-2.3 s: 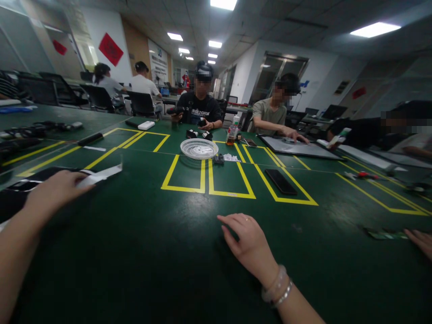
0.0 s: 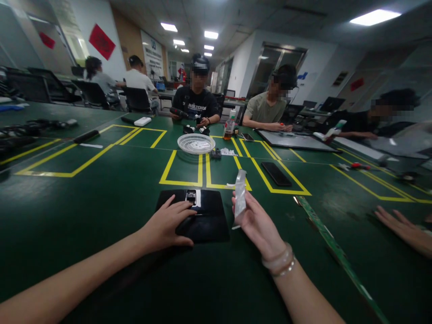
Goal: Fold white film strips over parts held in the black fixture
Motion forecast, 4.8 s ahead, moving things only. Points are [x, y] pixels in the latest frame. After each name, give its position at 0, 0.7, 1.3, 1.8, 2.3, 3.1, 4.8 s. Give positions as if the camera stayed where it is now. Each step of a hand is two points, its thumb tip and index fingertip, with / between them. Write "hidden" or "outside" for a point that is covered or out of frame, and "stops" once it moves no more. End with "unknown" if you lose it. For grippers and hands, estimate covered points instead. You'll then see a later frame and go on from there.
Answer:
black plastic base plate: [194, 215] [189, 214] [190, 215] [152, 185] [49, 185] [42, 188] [58, 183]
white flat film strip: [240, 187] [171, 222] [171, 222] [135, 198] [59, 185] hidden [228, 168]
left hand: [191, 243]/[196, 212] [185, 238]/[183, 233] [189, 245]/[194, 205] [157, 203]/[155, 177] [80, 177]/[62, 180] unknown
right hand: [244, 194]/[241, 188] [214, 230]/[204, 227] [209, 233]/[203, 226] [218, 221]/[210, 209] [219, 220]/[211, 211] [219, 221]/[210, 212] [240, 195]/[239, 189]

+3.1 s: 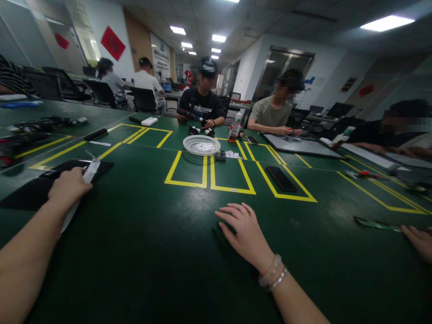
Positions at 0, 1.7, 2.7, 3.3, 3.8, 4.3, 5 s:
black plastic base plate: [57, 183] [70, 179] [196, 220] [196, 219] [196, 219] [179, 207] [51, 183]
white flat film strip: hidden [234, 171] [200, 183] [175, 231] [176, 229] [160, 217] [65, 182]
right hand: [224, 223]/[215, 214] [246, 198]/[244, 192] [224, 220]/[220, 204] [214, 240]/[210, 233] [217, 230]/[212, 221] [228, 218]/[221, 213] [227, 219]/[221, 215]

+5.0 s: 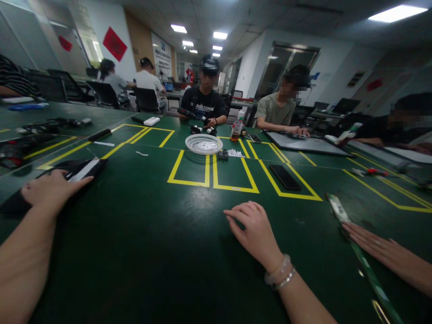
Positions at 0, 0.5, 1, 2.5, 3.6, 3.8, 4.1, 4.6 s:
black plastic base plate: [57, 183] [52, 186] [52, 186] [67, 182] [196, 220] stops
white flat film strip: [71, 182] hidden hidden [249, 190] [176, 219] [178, 230] stops
right hand: [231, 217]/[224, 214] [230, 218]/[224, 215] [228, 222]/[221, 216] [253, 195]/[252, 190] [219, 232]/[212, 223] [217, 241]/[210, 233] [216, 244]/[210, 238] [218, 235]/[212, 225]

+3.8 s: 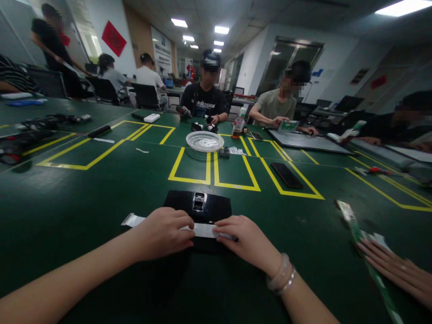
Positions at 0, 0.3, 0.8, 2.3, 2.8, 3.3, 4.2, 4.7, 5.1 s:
black plastic base plate: [198, 218] [198, 218] [198, 218] [71, 180] [72, 184] [72, 184] [72, 184] [107, 176] [124, 173]
white flat film strip: [180, 228] [178, 229] [178, 229] [83, 182] hidden hidden [185, 205] [220, 176] [254, 188]
left hand: [190, 246]/[193, 240] [186, 249]/[193, 238] [190, 252]/[202, 212] [114, 177]/[92, 177] unknown
right hand: [219, 239]/[212, 231] [217, 242]/[211, 236] [220, 233]/[214, 223] [227, 223]/[219, 218] [226, 223]/[219, 219] [225, 224]/[218, 219] [219, 231]/[216, 216] [254, 197]/[246, 195] [257, 197]/[252, 194]

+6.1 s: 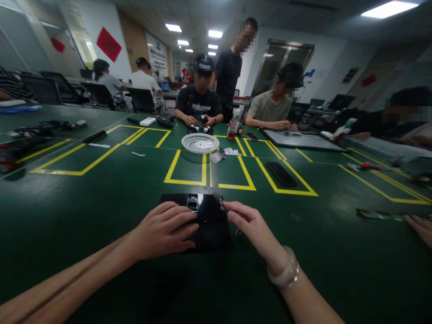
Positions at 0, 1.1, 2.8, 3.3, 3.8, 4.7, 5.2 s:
black plastic base plate: [194, 221] [191, 220] [66, 185] [64, 187] [64, 187] [68, 185] [158, 182]
white flat film strip: [215, 184] [171, 231] [76, 189] [77, 196] [173, 213] [226, 166] [241, 173]
left hand: [191, 240]/[197, 227] [188, 245]/[194, 233] [99, 188]/[77, 182] [97, 186]/[87, 180] [165, 217]/[177, 203] [97, 188]/[85, 188] [157, 202]/[156, 178]
right hand: [228, 212]/[221, 203] [212, 243]/[204, 235] [223, 221]/[213, 215] [222, 222]/[213, 216] [210, 236]/[205, 228] [247, 194]/[246, 191] [251, 193]/[247, 192]

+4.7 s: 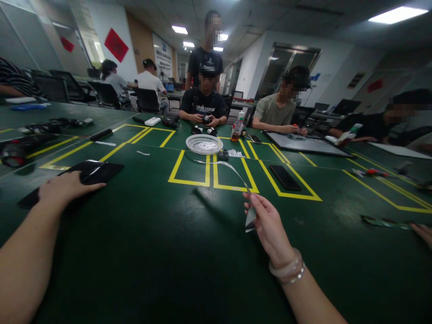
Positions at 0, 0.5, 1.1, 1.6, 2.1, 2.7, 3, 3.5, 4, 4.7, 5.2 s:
black plastic base plate: [76, 181] [163, 181] [200, 225] [198, 222] [198, 222] [181, 201] [136, 169] [67, 180] stops
white flat film strip: [231, 167] [245, 175] [227, 172] [178, 229] [175, 231] [159, 212] [125, 179] [73, 184] [78, 186] [166, 191] [200, 194]
left hand: [103, 185]/[92, 185] [161, 201]/[161, 177] [195, 258]/[206, 225] [191, 240]/[197, 236] [194, 251]/[201, 231] [177, 227]/[187, 195] [143, 179]/[134, 164] [101, 178]/[73, 176] [96, 188]/[79, 184] [157, 195]/[165, 185] [161, 193]/[162, 179]
right hand: [251, 196]/[249, 193] [255, 195]/[251, 194] [242, 201]/[238, 199] [214, 243]/[211, 239] [213, 244]/[209, 238] [227, 222]/[221, 219] [227, 221]/[221, 219] [229, 217]/[224, 216] [228, 218]/[224, 217] [217, 233]/[214, 227] [229, 213]/[227, 207]

